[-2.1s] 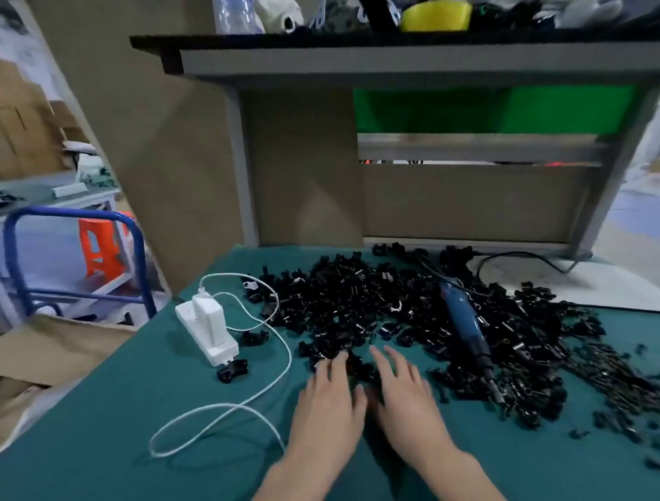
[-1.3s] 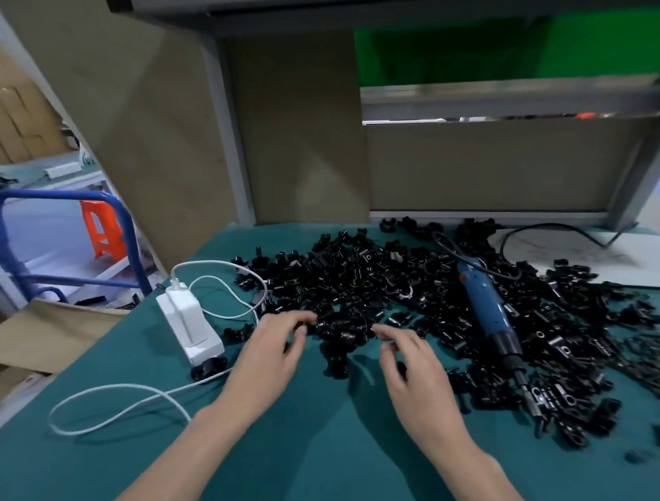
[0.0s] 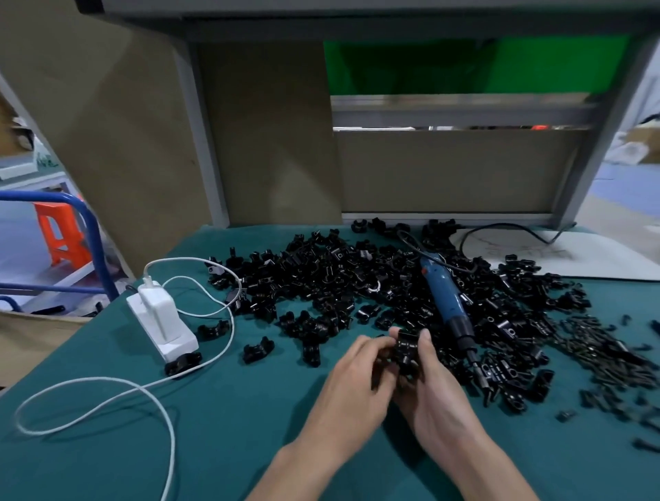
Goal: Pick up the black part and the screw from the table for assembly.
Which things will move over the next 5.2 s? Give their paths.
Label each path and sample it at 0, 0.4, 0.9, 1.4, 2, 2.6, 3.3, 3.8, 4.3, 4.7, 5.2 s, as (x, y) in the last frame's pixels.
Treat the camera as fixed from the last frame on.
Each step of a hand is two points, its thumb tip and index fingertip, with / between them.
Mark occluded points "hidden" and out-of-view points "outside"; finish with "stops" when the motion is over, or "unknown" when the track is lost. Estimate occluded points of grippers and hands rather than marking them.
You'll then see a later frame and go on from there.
black clamp half: (397, 356) (361, 326) (363, 344) (391, 347) (387, 351) (393, 362) (409, 370) (526, 391) outside (659, 412) (569, 392)
black clamp base: (408, 348) (395, 356) (417, 350) (421, 357) (399, 351) (405, 359) (419, 368) (535, 392) outside outside (578, 395)
left hand: (400, 364)/(401, 331) (360, 331)/(367, 330) (358, 355)/(368, 337) (383, 353)/(396, 349) (402, 366)/(402, 343) (414, 376)/(411, 349) (416, 397)/(418, 382) (531, 424)/(526, 405) (582, 353)/(597, 336) (585, 344)/(590, 343) (431, 391)/(437, 381)
right hand: (421, 330)/(379, 335) (406, 346)/(387, 336) (427, 356)/(416, 340) (401, 368)/(415, 352) (405, 357)/(400, 349) (406, 370)/(396, 341) (414, 371)/(403, 348) (530, 388)/(508, 374) outside outside/(656, 397) (592, 381)/(559, 370)

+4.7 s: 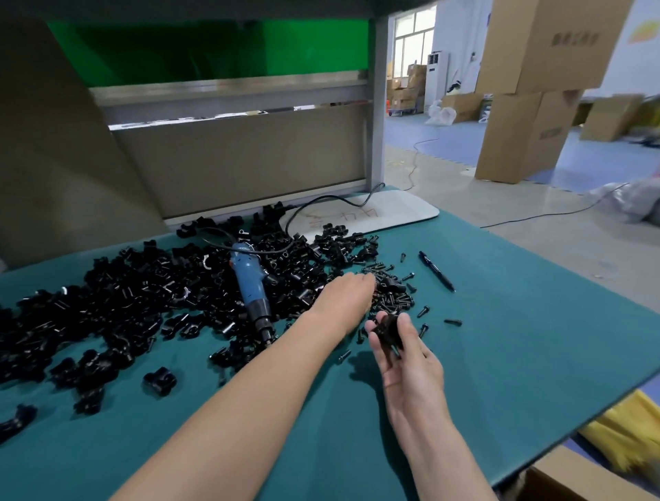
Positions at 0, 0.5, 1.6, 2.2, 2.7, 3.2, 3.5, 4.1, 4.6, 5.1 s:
black clamp half: (387, 331) (313, 343) (185, 381) (178, 389) (184, 389) (181, 392) stops
black clamp base: (392, 332) (320, 343) (193, 380) (194, 386) (200, 384) (197, 388) stops
dark screw: hidden hidden (148, 381) (170, 374) (181, 370) (178, 377) (177, 378) (177, 379) stops
left hand: (360, 289)/(365, 287) (214, 387)/(220, 374) (150, 370)/(151, 362) (165, 375)/(166, 364) (168, 375)/(172, 371) (173, 377)/(175, 377) (167, 374)/(180, 385) (165, 373)/(178, 389) (163, 373)/(180, 381) (177, 386)/(179, 382)
right hand: (397, 315)/(384, 319) (321, 329)/(311, 326) (186, 365)/(178, 358) (164, 376)/(173, 358) (172, 375)/(177, 359) (170, 384)/(168, 369) (177, 388)/(167, 373) (166, 387)/(166, 370) (168, 386)/(165, 370) (174, 390)/(167, 376)

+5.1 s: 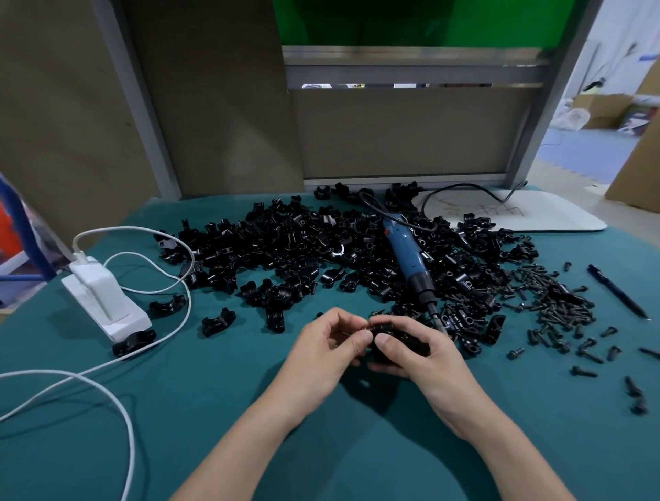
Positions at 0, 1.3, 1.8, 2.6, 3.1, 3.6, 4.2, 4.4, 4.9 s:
black clamp half: (383, 342) (380, 342) (381, 340) (418, 311) (418, 313) (402, 325) (400, 326) stops
black clamp base: (398, 341) (398, 340) (397, 338) (426, 316) (426, 318) (413, 328) (410, 329) stops
dark screw: hidden hidden hidden (358, 350) (356, 350) (382, 324) (384, 324) (384, 325) (386, 335)
left hand: (367, 332)/(368, 329) (366, 330)/(367, 329) (367, 329)/(368, 321) (364, 343)/(367, 333) (359, 343)/(360, 335) (388, 326)/(385, 320) (383, 328)/(379, 327) (384, 332)/(381, 330) (393, 342)/(389, 331)
right hand: (380, 335)/(368, 320) (375, 336)/(367, 318) (380, 332)/(371, 317) (432, 297)/(404, 293) (432, 298)/(405, 293) (410, 305)/(391, 301) (407, 307)/(388, 303) stops

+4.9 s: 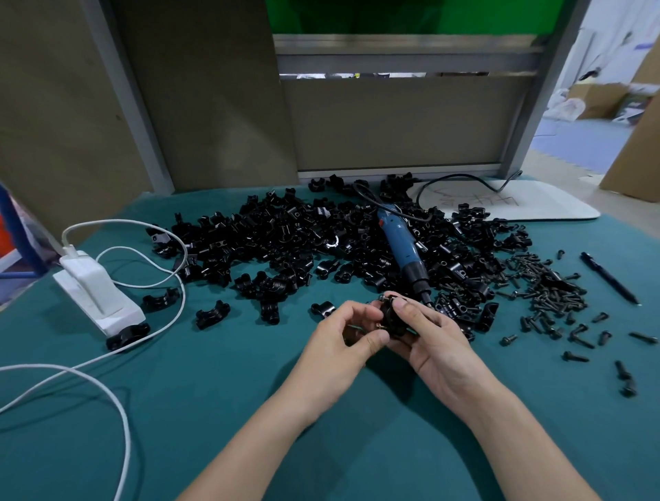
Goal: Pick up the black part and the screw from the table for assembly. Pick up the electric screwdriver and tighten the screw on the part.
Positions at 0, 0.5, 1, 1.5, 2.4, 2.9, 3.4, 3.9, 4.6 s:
blue electric screwdriver: (403, 249) (403, 249) (403, 249) (403, 249) (403, 249) (410, 248) (400, 196) (340, 190) (326, 232)
black clamp half: (392, 317) (390, 318) (390, 319) (389, 318) (388, 320) (487, 294) (471, 294) (427, 294) (435, 299)
black clamp base: (401, 320) (400, 322) (399, 323) (398, 322) (398, 324) (495, 298) (478, 298) (434, 299) (443, 302)
dark screw: (379, 324) (380, 326) (378, 327) (377, 324) (376, 333) hidden hidden hidden (423, 298)
left hand: (386, 330)/(382, 320) (383, 333)/(385, 328) (386, 330)/(381, 323) (381, 328)/(376, 324) (379, 337)/(383, 338) (414, 244)/(403, 259) (423, 175)/(407, 181) (367, 168)/(360, 172) (339, 208)/(335, 215)
right hand: (397, 299)/(379, 292) (394, 301)/(378, 293) (393, 301)/(377, 293) (392, 302)/(376, 295) (389, 303)/(375, 296) (505, 280)/(480, 273) (497, 285)/(461, 274) (433, 285)/(414, 278) (436, 290)/(429, 278)

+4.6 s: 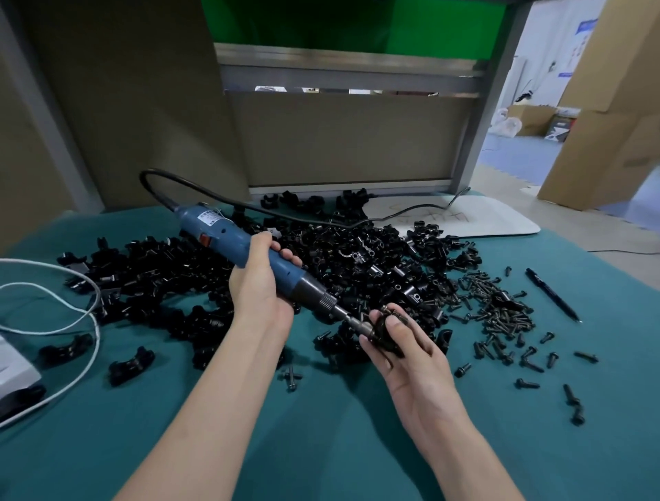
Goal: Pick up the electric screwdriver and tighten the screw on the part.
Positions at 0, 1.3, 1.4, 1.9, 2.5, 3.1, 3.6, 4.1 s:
blue electric screwdriver: (266, 263) (273, 272) (272, 272) (263, 289) (255, 283) stops
left hand: (281, 235)/(276, 243) (289, 246)/(283, 256) (289, 248)/(283, 257) (277, 270)/(272, 275) (263, 256)/(256, 264) (259, 260)/(255, 268) (262, 261)/(257, 267) (264, 262)/(259, 269)
right hand: (387, 324)/(381, 308) (391, 322)/(384, 310) (390, 321)/(383, 311) (372, 327)/(376, 303) (361, 334)/(366, 311) (363, 335)/(369, 309) (360, 335)/(366, 311) (362, 333)/(367, 305)

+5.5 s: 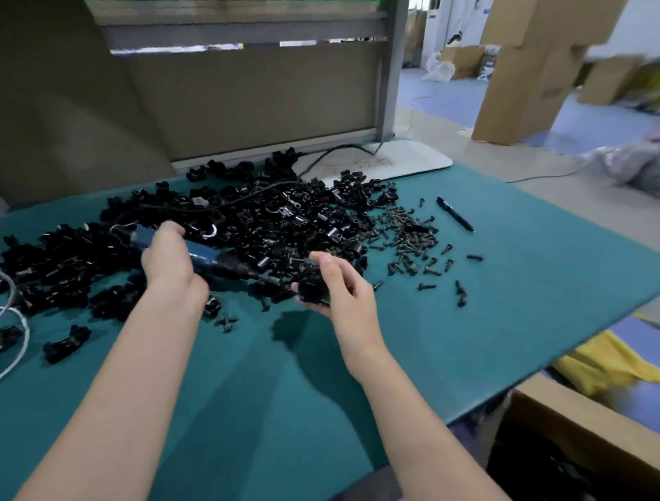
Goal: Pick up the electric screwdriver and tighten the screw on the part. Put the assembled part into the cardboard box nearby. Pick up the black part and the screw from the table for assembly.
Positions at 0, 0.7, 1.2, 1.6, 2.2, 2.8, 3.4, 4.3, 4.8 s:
black clamp half: (310, 287) outside hidden hidden hidden hidden hidden hidden hidden
black clamp base: (319, 290) outside hidden hidden hidden hidden hidden hidden hidden
black clamp half: (211, 308) (211, 308) (211, 308) (221, 303) (234, 297) (184, 284) (184, 304) stops
black clamp piece: hidden hidden hidden hidden hidden hidden hidden (262, 206) (243, 201)
left hand: (182, 230)/(180, 233) (636, 332)/(648, 311) (336, 308)/(328, 275) (265, 315)/(218, 277) (245, 287)/(247, 287) (197, 259)/(211, 262) (170, 246)/(200, 256) (171, 249)/(197, 259) (163, 244)/(199, 257)
right hand: (319, 259)/(305, 257) outside (510, 320)/(494, 294) (306, 301)/(333, 261) (310, 254)/(315, 245) (297, 217)/(298, 196) (237, 216)/(259, 187) (244, 207)/(256, 219) (238, 204)/(232, 194)

